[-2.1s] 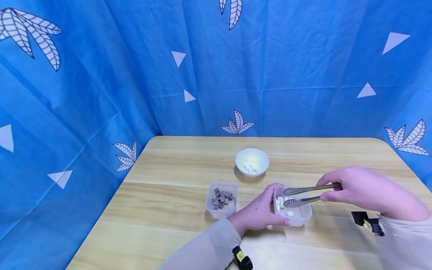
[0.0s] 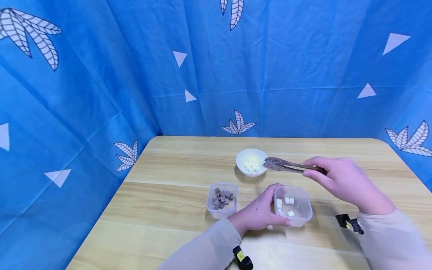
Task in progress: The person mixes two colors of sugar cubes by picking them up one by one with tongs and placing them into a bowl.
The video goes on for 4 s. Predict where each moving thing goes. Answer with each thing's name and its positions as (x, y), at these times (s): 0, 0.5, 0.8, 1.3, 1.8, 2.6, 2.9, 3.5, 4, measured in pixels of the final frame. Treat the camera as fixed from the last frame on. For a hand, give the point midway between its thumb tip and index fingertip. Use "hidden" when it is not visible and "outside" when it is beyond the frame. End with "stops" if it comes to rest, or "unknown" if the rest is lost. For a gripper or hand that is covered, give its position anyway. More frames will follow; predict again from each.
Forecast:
metal tongs: (292, 167) (282, 166) (283, 165) (303, 169) (313, 182) (302, 193) (300, 196) (301, 195) (308, 186)
white sugar cube: (279, 204) (279, 204) (279, 204) (279, 204) (279, 204) hidden hidden hidden (282, 191)
right hand: (302, 171) (289, 171) (290, 170) (311, 172) (323, 183) (307, 195) (304, 197) (306, 197) (320, 189)

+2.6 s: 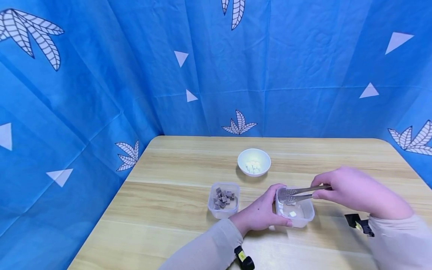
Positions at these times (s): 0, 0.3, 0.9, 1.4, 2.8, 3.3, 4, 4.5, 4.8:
metal tongs: (304, 194) (302, 196) (303, 196) (311, 187) (285, 167) (290, 167) (308, 194) (303, 197) (301, 197)
white sugar cube: hidden hidden hidden (284, 191) (263, 165) hidden hidden hidden hidden
right hand: (309, 195) (306, 197) (308, 197) (322, 189) (291, 172) (297, 171) (315, 194) (308, 200) (306, 200)

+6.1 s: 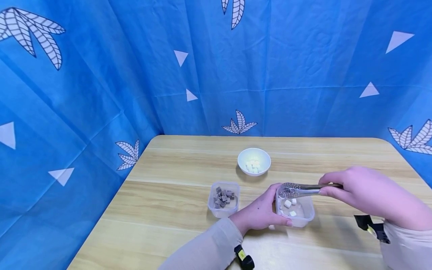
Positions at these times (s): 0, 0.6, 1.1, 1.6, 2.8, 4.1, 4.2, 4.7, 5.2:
metal tongs: (307, 190) (295, 169) (284, 166) (292, 168) (303, 198) (295, 170) (292, 168) (285, 164) (291, 162)
white sugar cube: (280, 193) (269, 168) hidden hidden hidden hidden hidden hidden hidden
white sugar cube: (288, 203) (288, 203) (288, 203) (288, 203) hidden (268, 168) (266, 165) (263, 160) hidden
right hand: (317, 192) (302, 173) (291, 171) (298, 171) (309, 200) (301, 173) (298, 170) (290, 169) (296, 166)

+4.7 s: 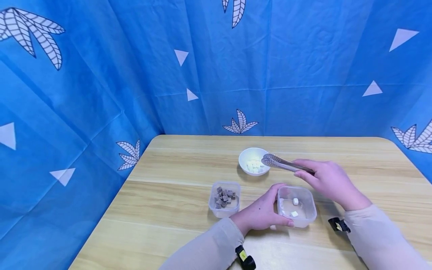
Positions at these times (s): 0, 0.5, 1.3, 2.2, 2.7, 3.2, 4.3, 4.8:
metal tongs: (286, 164) (292, 163) (309, 200) (307, 196) (306, 200) (313, 185) (285, 164) (291, 164)
white sugar cube: (294, 214) (294, 214) hidden hidden (289, 206) (287, 187) (263, 159) hidden
right hand: (292, 170) (298, 166) (317, 199) (312, 199) (312, 203) (322, 187) (290, 169) (296, 167)

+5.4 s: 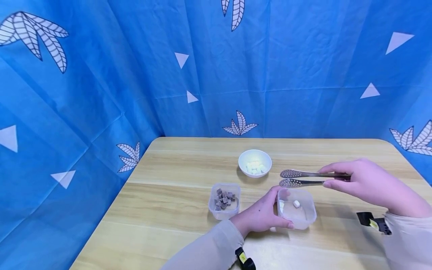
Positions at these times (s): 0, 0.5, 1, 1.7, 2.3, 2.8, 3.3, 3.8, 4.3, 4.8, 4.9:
metal tongs: (311, 178) (306, 195) (304, 197) (302, 200) (312, 193) (301, 169) (292, 162) (287, 164) (298, 170) (315, 188) (312, 194)
white sugar cube: (281, 205) hidden hidden hidden (284, 196) (271, 164) (268, 153) hidden hidden hidden hidden
right hand: (319, 179) (312, 196) (308, 199) (307, 202) (321, 194) (307, 172) (297, 167) (291, 168) (304, 172) (322, 187) (320, 194)

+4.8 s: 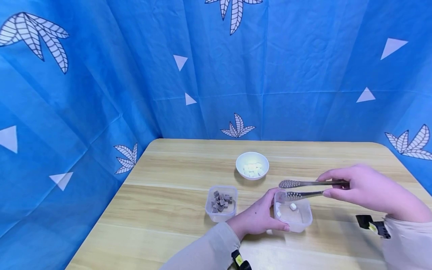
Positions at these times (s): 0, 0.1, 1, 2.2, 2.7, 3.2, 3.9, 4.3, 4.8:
metal tongs: (311, 189) (308, 196) (302, 201) (298, 178) (287, 167) (281, 169) (303, 173) (312, 201) (305, 206)
white sugar cube: (278, 214) (278, 214) hidden (271, 177) (265, 161) (260, 165) hidden hidden hidden
right hand: (318, 189) (316, 195) (306, 202) (306, 182) (292, 172) (287, 173) (311, 176) (318, 204) (312, 212)

